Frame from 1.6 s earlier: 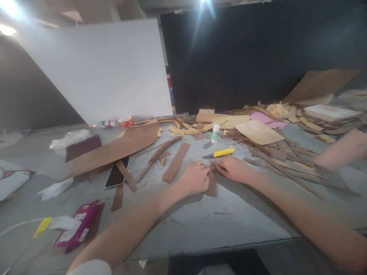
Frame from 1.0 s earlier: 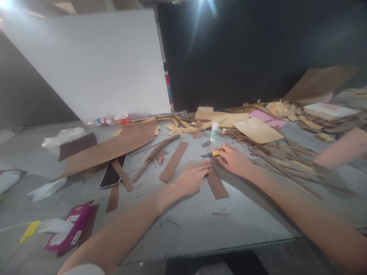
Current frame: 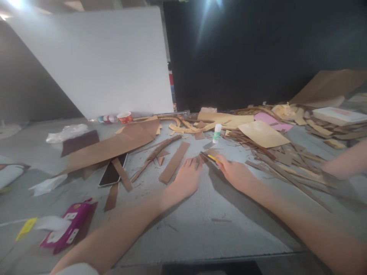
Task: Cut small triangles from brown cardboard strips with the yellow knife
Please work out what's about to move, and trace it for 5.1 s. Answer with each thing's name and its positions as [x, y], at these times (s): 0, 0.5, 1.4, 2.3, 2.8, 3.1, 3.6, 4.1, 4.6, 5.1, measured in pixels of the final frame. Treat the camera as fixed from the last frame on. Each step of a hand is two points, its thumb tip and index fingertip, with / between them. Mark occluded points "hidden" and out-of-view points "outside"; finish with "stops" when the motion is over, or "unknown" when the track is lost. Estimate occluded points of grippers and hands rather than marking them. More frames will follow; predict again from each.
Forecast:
yellow utility knife: [213, 159] [210, 171] [208, 170] [207, 170] [210, 168] [211, 168] [218, 173] [224, 153] [226, 150] [226, 150]
short brown cardboard strip: [202, 157] [205, 157] [206, 156] [207, 156] [207, 156] [207, 155] [208, 156] [211, 166] [212, 171] [212, 171]
left hand: [194, 177]/[201, 165] [195, 175]/[202, 164] [193, 173]/[202, 165] [193, 173]/[201, 166] [194, 172]/[201, 167] [193, 171]/[202, 166] [193, 171]/[200, 167] [192, 170]/[201, 172] [193, 172]/[204, 178] [206, 171]/[202, 174]
right hand: [218, 165]/[216, 160] [214, 178]/[206, 163] [214, 176]/[206, 162] [214, 176]/[206, 163] [214, 172]/[206, 160] [214, 170]/[206, 160] [223, 177]/[212, 168] [229, 158]/[220, 148] [210, 177]/[216, 169] [211, 178]/[216, 176]

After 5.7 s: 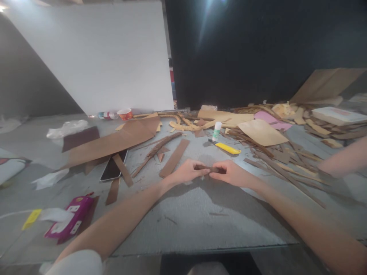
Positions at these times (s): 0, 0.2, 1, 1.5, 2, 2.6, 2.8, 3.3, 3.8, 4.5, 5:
short brown cardboard strip: [212, 170] [213, 171] [216, 180] [218, 181] [220, 179] [218, 169] [219, 168] [215, 168] [206, 168] stops
small brown cardboard triangle: hidden hidden hidden [206, 178] [203, 171] [171, 139] [170, 141] [169, 145] stops
left hand: [211, 171]/[209, 176] [212, 171]/[208, 178] [213, 172]/[209, 178] [210, 172]/[207, 178] [206, 165]/[203, 171] [178, 140]/[176, 136] [182, 141]/[179, 137] [215, 171]/[212, 178] [203, 162]/[203, 166] [210, 175]/[211, 161] [208, 174]/[210, 164]
right hand: [210, 175]/[219, 178] [210, 175]/[217, 179] [209, 172]/[213, 180] [211, 172]/[211, 179] [214, 170]/[215, 178] [214, 156]/[217, 168] [214, 156]/[220, 166] [215, 157]/[219, 166] [214, 159]/[214, 163] [212, 162]/[212, 168] [211, 163]/[213, 168]

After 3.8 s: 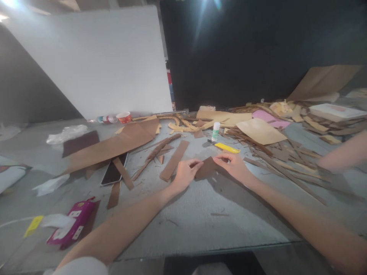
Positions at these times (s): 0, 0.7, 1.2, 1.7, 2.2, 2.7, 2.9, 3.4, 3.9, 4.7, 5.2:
left hand: [203, 163]/[203, 167] [211, 176]/[210, 162] [208, 174]/[210, 164] [205, 172]/[208, 170] [206, 175]/[210, 172] [205, 175]/[210, 172] [205, 175]/[209, 173] [204, 173]/[210, 169] stops
right hand: [214, 159]/[214, 163] [212, 162]/[212, 168] [211, 163]/[213, 168] [214, 160]/[216, 165] [212, 165]/[213, 169] [211, 167]/[215, 171] [210, 169]/[215, 173] [213, 170]/[215, 176] stops

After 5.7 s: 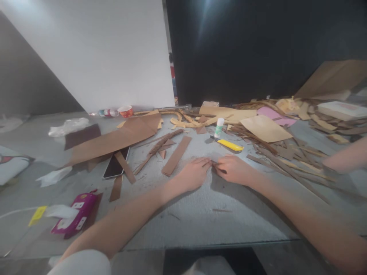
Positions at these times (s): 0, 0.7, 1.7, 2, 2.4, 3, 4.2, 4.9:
short brown cardboard strip: [212, 163] [213, 163] [209, 169] [208, 167] [208, 167] [208, 163] [211, 161] [212, 154]
left hand: [205, 171]/[212, 165] [206, 172]/[213, 165] [211, 161]/[210, 167] [209, 159]/[208, 166] [209, 160]/[208, 167] [208, 158]/[205, 165] [211, 162]/[207, 163] [208, 159]/[205, 159]
right hand: [215, 168]/[219, 173] [217, 165]/[220, 171] [210, 164]/[215, 166] [209, 166]/[218, 173] [210, 166]/[220, 174] [212, 163]/[215, 169] [215, 157]/[214, 156] [211, 162]/[211, 164]

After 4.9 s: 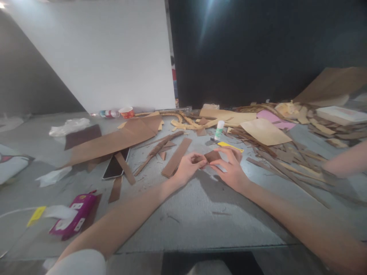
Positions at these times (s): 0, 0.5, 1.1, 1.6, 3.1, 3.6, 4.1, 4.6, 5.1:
left hand: [209, 161]/[205, 161] [211, 164]/[205, 162] [209, 161]/[206, 158] [210, 163]/[209, 171] [210, 167]/[209, 174] [210, 166]/[207, 176] [207, 161]/[205, 172] [206, 162]/[204, 174] [208, 165]/[206, 177]
right hand: [211, 164]/[211, 166] [214, 159]/[216, 149] [216, 156]/[215, 160] [215, 157]/[216, 154] [210, 162]/[211, 166] [210, 162]/[211, 166] [211, 159]/[215, 159] [209, 161]/[213, 169] [212, 161]/[214, 165]

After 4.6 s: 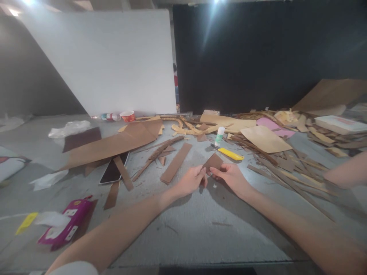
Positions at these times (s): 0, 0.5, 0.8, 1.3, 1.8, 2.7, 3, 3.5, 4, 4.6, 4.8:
yellow utility knife: [228, 153] [228, 153] [228, 153] [228, 153] [226, 152] [210, 169] stops
short brown cardboard strip: [213, 163] [214, 168] [213, 169] [213, 165] [210, 166] [204, 160] stops
left hand: [207, 168]/[204, 181] [208, 172]/[206, 185] [208, 175]/[202, 182] [204, 181]/[212, 174] [205, 180]/[209, 173] [199, 171]/[204, 167] stops
right hand: [210, 168]/[214, 176] [213, 168]/[214, 172] [211, 170]/[214, 173] [211, 166]/[215, 165] [228, 156]/[225, 150] [218, 177]/[211, 164] [216, 179]/[209, 167] [217, 177]/[209, 165] [217, 176]/[209, 164] stops

